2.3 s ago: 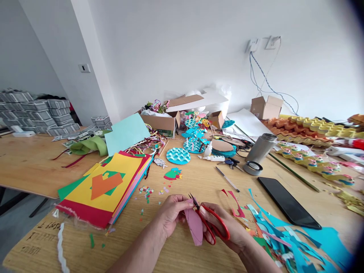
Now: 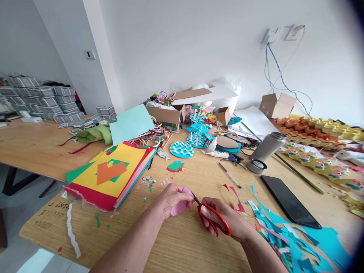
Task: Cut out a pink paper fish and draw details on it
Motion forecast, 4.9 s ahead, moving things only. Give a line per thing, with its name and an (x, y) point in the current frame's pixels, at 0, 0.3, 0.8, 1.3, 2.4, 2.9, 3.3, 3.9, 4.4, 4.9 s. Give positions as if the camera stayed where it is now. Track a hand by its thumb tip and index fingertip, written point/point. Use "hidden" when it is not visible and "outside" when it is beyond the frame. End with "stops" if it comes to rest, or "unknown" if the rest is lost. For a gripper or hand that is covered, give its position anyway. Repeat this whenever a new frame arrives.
pink paper piece: (180, 205) (180, 205) (180, 205) (180, 206) (191, 179) (184, 181) (181, 182) stops
red-handled scissors: (209, 213) (209, 213) (210, 213) (209, 214) (216, 202) (206, 204) (203, 206) stops
left hand: (196, 197)/(196, 201) (196, 197)/(195, 201) (195, 198)/(195, 202) (196, 198)/(196, 201) (181, 173)/(190, 182) (196, 185)/(194, 186) (193, 186)/(191, 188) stops
right hand: (199, 209)/(205, 216) (199, 210)/(205, 216) (199, 210)/(206, 217) (199, 210)/(205, 218) (210, 191)/(211, 208) (200, 195)/(201, 205) (193, 201)/(198, 207) stops

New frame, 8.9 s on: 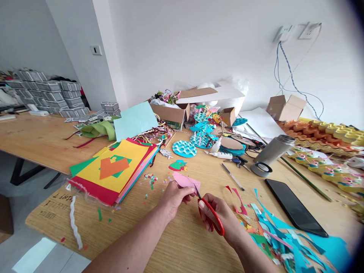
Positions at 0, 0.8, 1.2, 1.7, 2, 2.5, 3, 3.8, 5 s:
pink paper piece: (186, 182) (186, 182) (187, 182) (187, 182) (187, 182) (191, 185) (193, 195) (193, 204) (193, 206)
left hand: (195, 189)/(195, 191) (195, 189)/(195, 192) (195, 189)/(196, 192) (196, 189)/(195, 193) (195, 185)/(195, 190) (191, 182)/(187, 182) (203, 192)/(200, 191) (199, 190)/(196, 193) (199, 191)/(196, 196)
right hand: (196, 203)/(203, 211) (196, 204)/(203, 210) (196, 201)/(203, 210) (196, 202)/(204, 211) (197, 203)/(204, 210) (202, 198)/(205, 213) (207, 198)/(207, 216) (204, 201)/(204, 215) (203, 202)/(205, 215)

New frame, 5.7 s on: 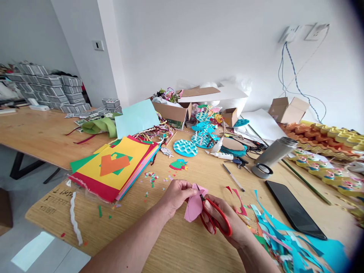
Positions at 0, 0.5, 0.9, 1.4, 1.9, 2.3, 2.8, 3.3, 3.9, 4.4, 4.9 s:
pink paper piece: (194, 206) (192, 205) (192, 205) (192, 205) (191, 204) (191, 204) (189, 204) (187, 205) stops

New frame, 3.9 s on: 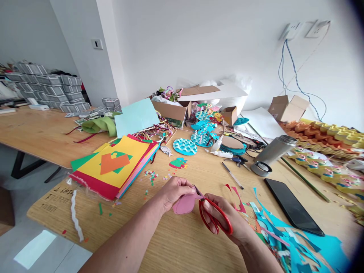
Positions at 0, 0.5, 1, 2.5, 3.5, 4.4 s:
pink paper piece: (185, 203) (185, 203) (184, 204) (194, 181) (193, 183) (184, 175)
red-handled scissors: (212, 210) (211, 210) (212, 212) (217, 201) (212, 200) (206, 205)
left hand: (198, 191)/(197, 194) (199, 192)/(197, 193) (199, 193)/(195, 194) (187, 175)/(190, 180) (201, 187)/(203, 189) (194, 180)/(193, 182)
right hand: (203, 202)/(206, 214) (203, 202)/(206, 214) (204, 204)/(208, 215) (211, 191)/(211, 205) (201, 194)/(207, 199) (200, 194)/(200, 207)

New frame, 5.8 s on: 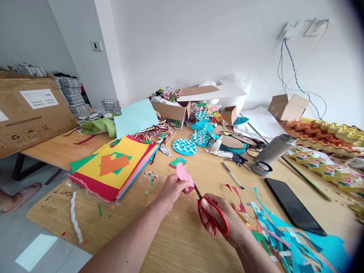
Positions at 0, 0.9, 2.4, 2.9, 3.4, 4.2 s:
pink paper piece: (184, 174) (188, 173) (190, 174) stops

